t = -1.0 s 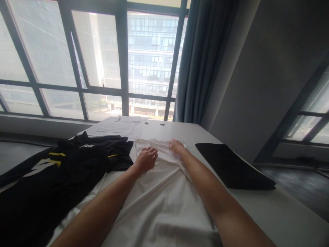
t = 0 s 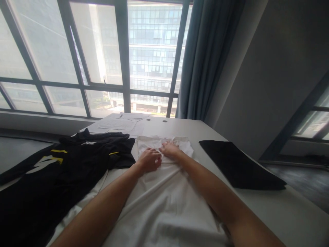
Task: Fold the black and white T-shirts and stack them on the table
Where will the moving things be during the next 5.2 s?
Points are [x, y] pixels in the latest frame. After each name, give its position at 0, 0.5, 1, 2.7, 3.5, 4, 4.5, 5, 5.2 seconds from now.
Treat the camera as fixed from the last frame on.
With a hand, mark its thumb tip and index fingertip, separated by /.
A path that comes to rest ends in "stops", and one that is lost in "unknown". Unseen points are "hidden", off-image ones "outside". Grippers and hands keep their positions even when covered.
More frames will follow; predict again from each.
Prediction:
white T-shirt: [162, 185] [159, 182] [162, 183] [175, 173] [180, 178] [183, 181] [181, 175] [180, 174] [178, 175]
left hand: [160, 160]/[161, 161] [155, 165]/[157, 154] unknown
right hand: [160, 148]/[163, 143] [159, 143]/[162, 139] [155, 153]/[159, 148] [173, 205]/[171, 188] [153, 196]/[158, 203] [154, 160]/[156, 152] [166, 178]/[164, 168] [166, 180]/[164, 171] [182, 175]/[183, 167]

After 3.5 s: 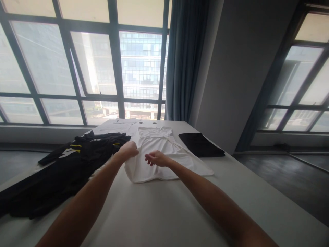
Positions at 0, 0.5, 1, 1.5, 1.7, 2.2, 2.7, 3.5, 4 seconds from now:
right hand: [143, 157]/[146, 163] [144, 143]/[145, 140] [153, 155]/[152, 151] [152, 155]/[152, 152] [163, 152]/[164, 149] [184, 148]/[185, 149] [157, 160]/[161, 162] [182, 163]/[179, 157] [172, 155]/[170, 149]

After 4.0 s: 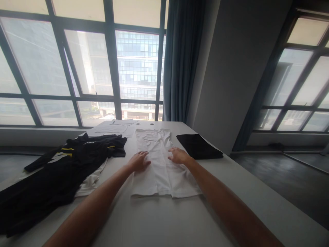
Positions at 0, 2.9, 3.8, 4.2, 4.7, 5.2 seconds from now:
white T-shirt: [158, 158] [154, 162] [154, 164] [154, 158] [155, 150] [155, 149]
right hand: [170, 158]/[168, 151] [150, 140]/[152, 139] unknown

